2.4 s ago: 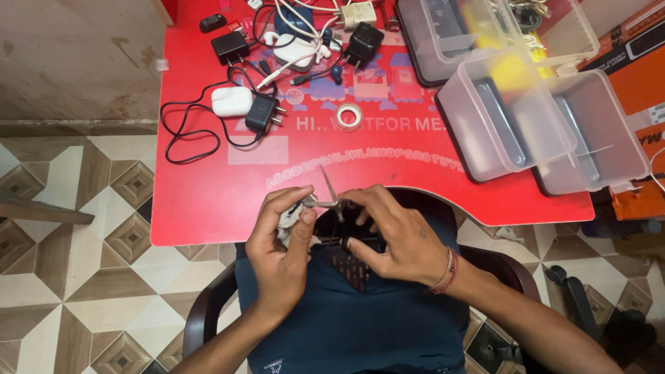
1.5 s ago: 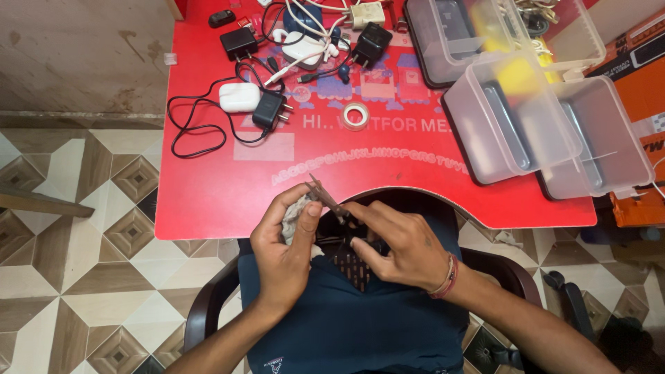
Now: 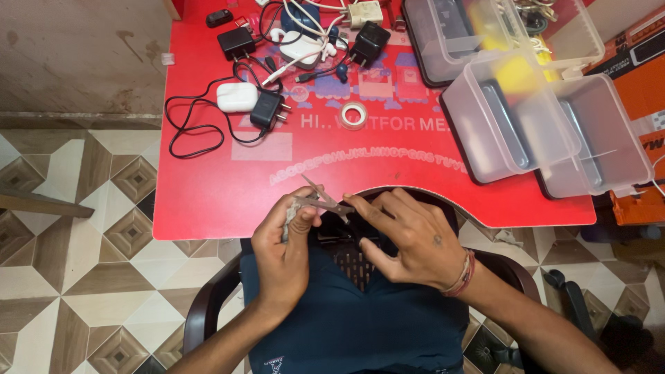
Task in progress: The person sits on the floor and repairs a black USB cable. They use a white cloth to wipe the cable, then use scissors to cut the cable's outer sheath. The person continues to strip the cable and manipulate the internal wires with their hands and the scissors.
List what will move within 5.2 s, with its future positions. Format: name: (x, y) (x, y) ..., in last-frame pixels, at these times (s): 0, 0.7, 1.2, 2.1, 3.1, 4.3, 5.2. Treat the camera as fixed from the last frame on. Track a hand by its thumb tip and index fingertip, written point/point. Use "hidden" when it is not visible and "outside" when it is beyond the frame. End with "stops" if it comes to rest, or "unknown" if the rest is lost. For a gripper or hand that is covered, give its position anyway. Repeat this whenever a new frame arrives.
white cloth: (291, 216) (291, 215) (291, 208) (252, 201) (254, 197) (263, 199) (264, 200)
small black USB connector: (302, 204) (302, 202) (305, 202) (266, 196) (275, 202) (283, 202) (284, 199)
left hand: (310, 206)/(319, 191) (311, 206)/(321, 191) (302, 203)/(316, 190) (247, 208)/(272, 185) (262, 208)/(280, 188) (269, 202)/(287, 188) (268, 204)/(288, 186)
right hand: (365, 242)/(349, 191) (365, 242)/(350, 191) (366, 239)/(348, 197) (369, 245)/(343, 208) (381, 234)/(355, 198) (384, 229)/(356, 192) (384, 238)/(358, 200)

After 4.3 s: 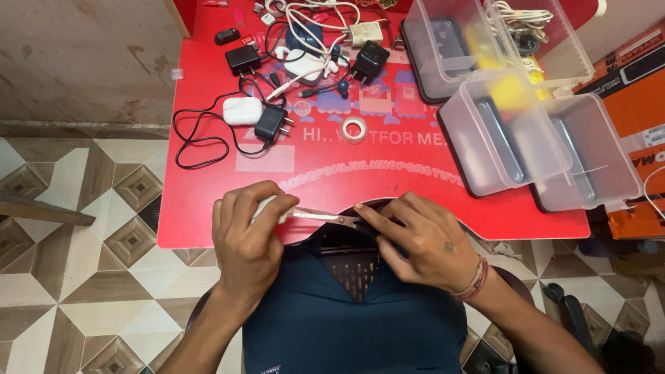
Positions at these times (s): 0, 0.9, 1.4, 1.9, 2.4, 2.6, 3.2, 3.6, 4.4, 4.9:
black-handled scissors: (346, 221) (347, 224) (346, 228) (341, 228) (349, 216) (351, 212) (360, 218) (359, 215) (354, 224) (354, 218)
white cloth: (266, 208) (267, 209) (270, 207) (275, 205) (276, 212) (277, 213) (298, 224) (294, 223) (293, 218) (288, 215)
small black USB connector: (286, 211) (286, 209) (288, 204) (284, 199) (287, 201) (289, 201) (308, 213) (303, 211) (301, 208) (297, 204)
left hand: (272, 211)/(290, 198) (271, 213)/(291, 195) (269, 212)/(291, 191) (266, 210)/(287, 186) (264, 217)/(288, 177) (264, 217)/(289, 178) (281, 226)/(310, 195) (280, 223)/(305, 199) (283, 216)/(304, 187) (268, 218)/(293, 176)
right hand: (383, 238)/(356, 202) (383, 247)/(358, 210) (380, 256)/(359, 220) (372, 257)/(356, 219) (389, 237)/(363, 197) (393, 232)/(366, 192) (393, 230)/(377, 204) (391, 228)/(381, 205) (384, 244)/(373, 212) (393, 237)/(373, 204)

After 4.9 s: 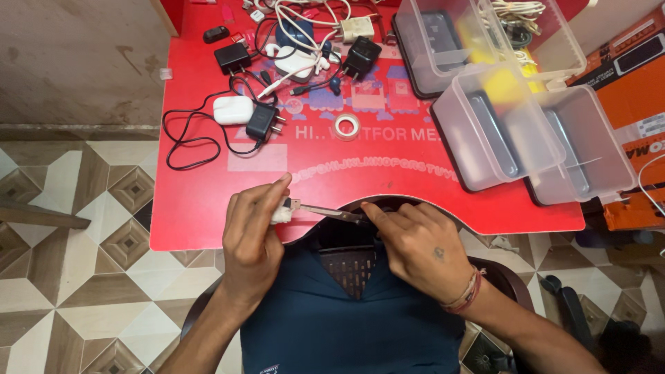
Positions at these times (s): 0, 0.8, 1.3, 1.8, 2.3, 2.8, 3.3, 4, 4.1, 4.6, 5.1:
black-handled scissors: (348, 216) (346, 216) (340, 220) (344, 220) (346, 214) (362, 189) (392, 152) stops
white cloth: (281, 215) (258, 207) (254, 208) (271, 208) (312, 221) (316, 222) (308, 219) (336, 242) (338, 241) stops
small black USB connector: (290, 204) (272, 203) (264, 202) (284, 201) (323, 220) (328, 221) (325, 213) (358, 223) (359, 220) (355, 220) (344, 220)
left hand: (261, 218)/(284, 175) (260, 198)/(277, 195) (251, 196)/(270, 194) (272, 196)/(289, 195) (301, 226)/(318, 207) (303, 229)/(323, 208) (309, 218)/(323, 200) (355, 258)/(353, 220) (356, 262)/(353, 220) (340, 231)/(348, 214) (333, 228)/(340, 214)
right hand: (388, 234)/(367, 201) (374, 243)/(362, 202) (370, 245)/(368, 211) (373, 241)/(362, 220) (383, 233)/(365, 210) (410, 197)/(396, 180) (410, 179)/(401, 157) (351, 237)/(357, 215) (356, 233)/(359, 213) (364, 228)/(358, 213) (362, 228)/(356, 210)

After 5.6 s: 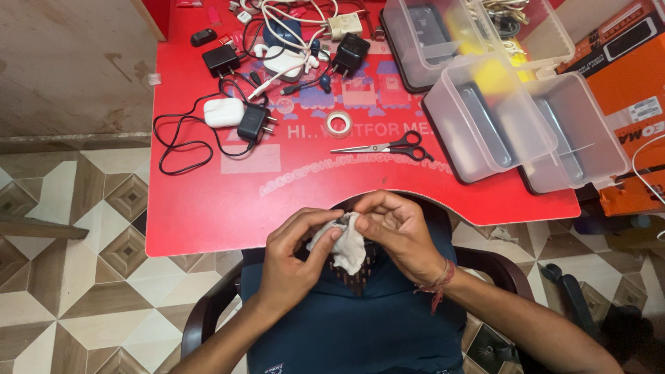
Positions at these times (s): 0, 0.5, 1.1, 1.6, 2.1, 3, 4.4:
white cloth: (346, 244) (348, 252) (347, 262) (347, 265) (345, 263) (355, 240) (352, 240)
small black USB connector: (343, 220) (343, 227) (341, 236) (341, 237) (340, 235) (347, 220) (342, 219)
left hand: (337, 232)/(338, 214) (339, 238)/(339, 222) (337, 239)/(339, 225) (334, 240)/(338, 230) (330, 236)/(335, 228) (315, 221)/(321, 200) (333, 227)/(332, 212)
right hand: (361, 222)/(358, 211) (357, 230)/(352, 218) (352, 238)/(353, 225) (353, 241)/(354, 227) (352, 245)/(348, 225) (364, 217)/(364, 199) (358, 226)/(351, 204)

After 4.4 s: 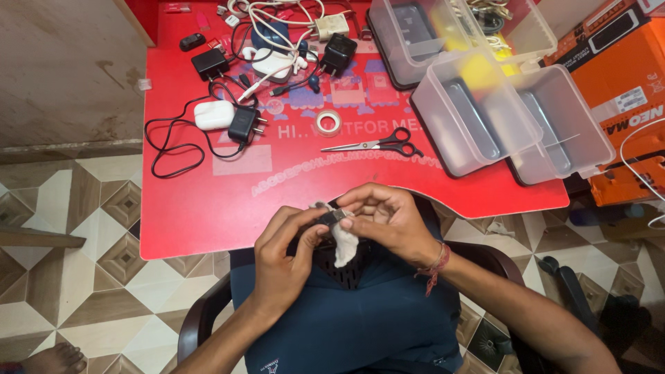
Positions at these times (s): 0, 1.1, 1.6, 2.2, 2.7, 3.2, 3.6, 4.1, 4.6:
white cloth: (343, 239) (338, 225) (346, 228) (341, 223) (333, 231) (350, 240) (350, 241) (350, 236) (357, 242)
right hand: (348, 224)/(341, 203) (345, 222)/(342, 209) (344, 232)/(348, 215) (347, 226)/(346, 209) (344, 230)/(339, 208) (345, 232)/(347, 220) stops

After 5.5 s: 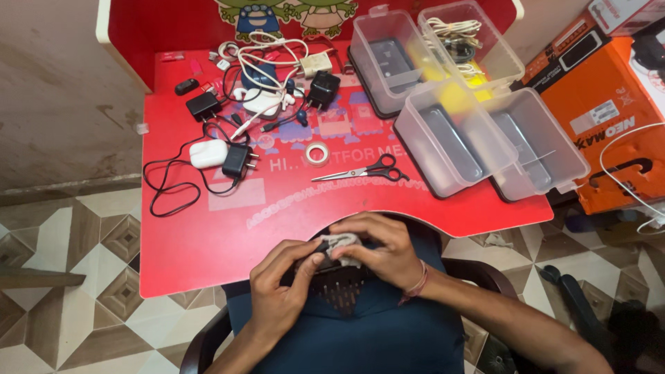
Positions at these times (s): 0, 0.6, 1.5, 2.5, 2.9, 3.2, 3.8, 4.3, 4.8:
white cloth: (344, 248) (339, 253) (344, 259) (347, 256) (345, 257) (345, 258) (344, 269) (344, 274) (342, 260)
right hand: (340, 253)/(337, 229) (335, 258)/(333, 235) (339, 250)/(332, 237) (340, 244)/(337, 227) (337, 250)/(336, 234) (337, 251)/(336, 237) (333, 260)/(333, 247) stops

